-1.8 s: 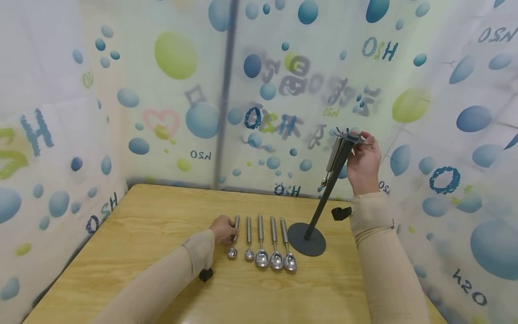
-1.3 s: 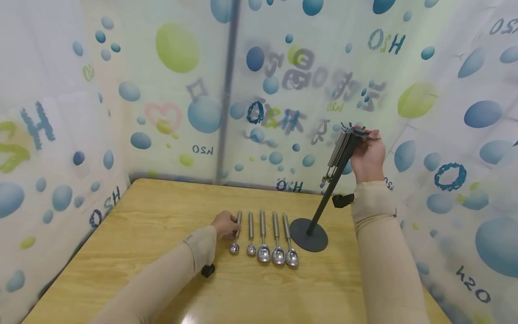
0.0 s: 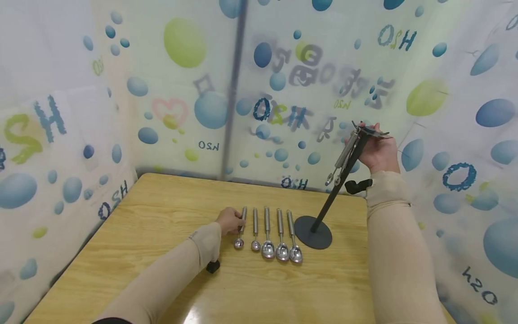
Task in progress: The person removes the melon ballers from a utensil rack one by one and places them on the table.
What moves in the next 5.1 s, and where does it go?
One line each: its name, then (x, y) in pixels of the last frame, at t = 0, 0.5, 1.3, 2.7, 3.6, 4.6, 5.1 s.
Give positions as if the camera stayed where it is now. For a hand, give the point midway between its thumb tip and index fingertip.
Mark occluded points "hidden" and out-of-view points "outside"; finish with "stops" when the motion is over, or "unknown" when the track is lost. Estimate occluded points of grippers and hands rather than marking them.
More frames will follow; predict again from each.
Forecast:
left hand: (240, 221) (240, 222) (239, 221) (240, 222) (239, 220) (298, 169) (326, 164)
right hand: (371, 124) (384, 129) unknown

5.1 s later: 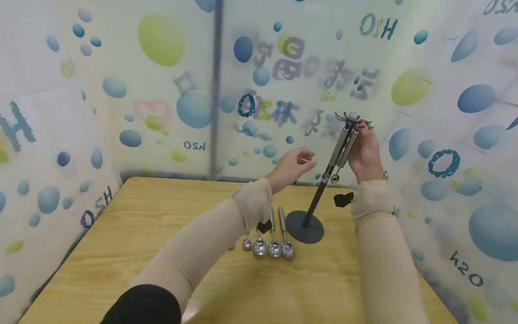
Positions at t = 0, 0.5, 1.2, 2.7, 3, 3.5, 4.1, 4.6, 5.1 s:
small steel melon baller: (336, 154) (336, 154) (334, 152) (296, 172) (285, 172) (267, 179) (257, 183) (250, 189) (240, 196)
left hand: (312, 159) (330, 152) (335, 150) (299, 160) (285, 162) (268, 169) (258, 175) (250, 180) (239, 187)

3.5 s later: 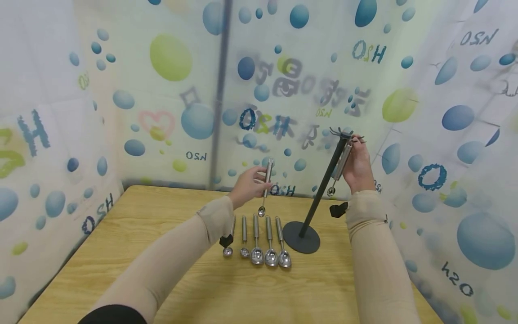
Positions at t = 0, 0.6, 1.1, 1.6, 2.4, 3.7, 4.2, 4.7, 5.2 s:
small steel melon baller: (266, 187) (256, 191) (248, 196) (237, 203) (221, 215) (218, 232) (219, 230) (222, 232) (227, 236)
left hand: (267, 178) (257, 183) (250, 187) (239, 194) (223, 208) (215, 225) (216, 225) (217, 223) (225, 204)

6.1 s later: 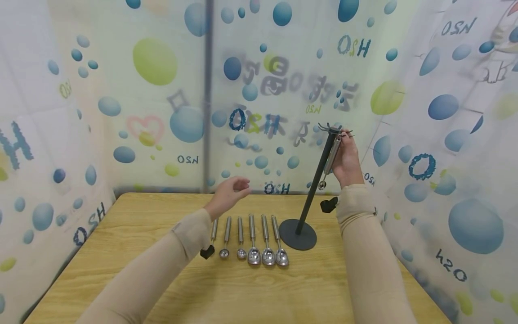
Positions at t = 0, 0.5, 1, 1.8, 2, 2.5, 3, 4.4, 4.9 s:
small steel melon baller: (330, 161) (330, 161) (330, 161) (330, 161) (330, 161) (329, 159) (329, 161) (329, 168) (313, 173)
left hand: (247, 187) (263, 181) (279, 177) (307, 167) (313, 163) (322, 159) (328, 157) (329, 159) (316, 162)

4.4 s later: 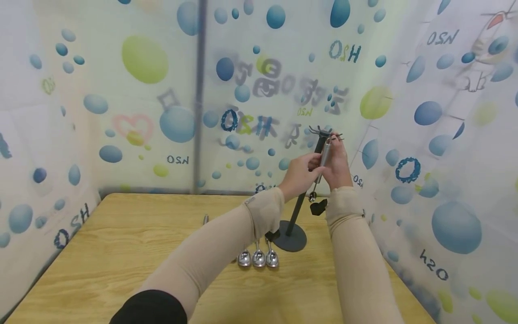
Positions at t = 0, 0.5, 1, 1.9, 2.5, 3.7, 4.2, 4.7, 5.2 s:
small steel melon baller: (321, 170) (306, 175) (294, 177) (269, 183) (256, 186) (228, 198) (214, 204) (202, 210) (195, 219)
left hand: (321, 161) (308, 165) (295, 166) (268, 171) (254, 174) (225, 186) (212, 192) (199, 196) (193, 205)

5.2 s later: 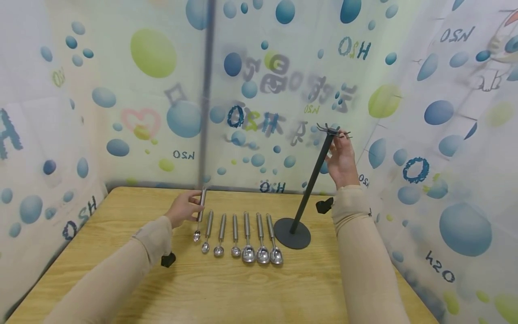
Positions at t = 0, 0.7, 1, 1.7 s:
small steel melon baller: (201, 214) (197, 226) stops
left hand: (199, 200) (195, 216) stops

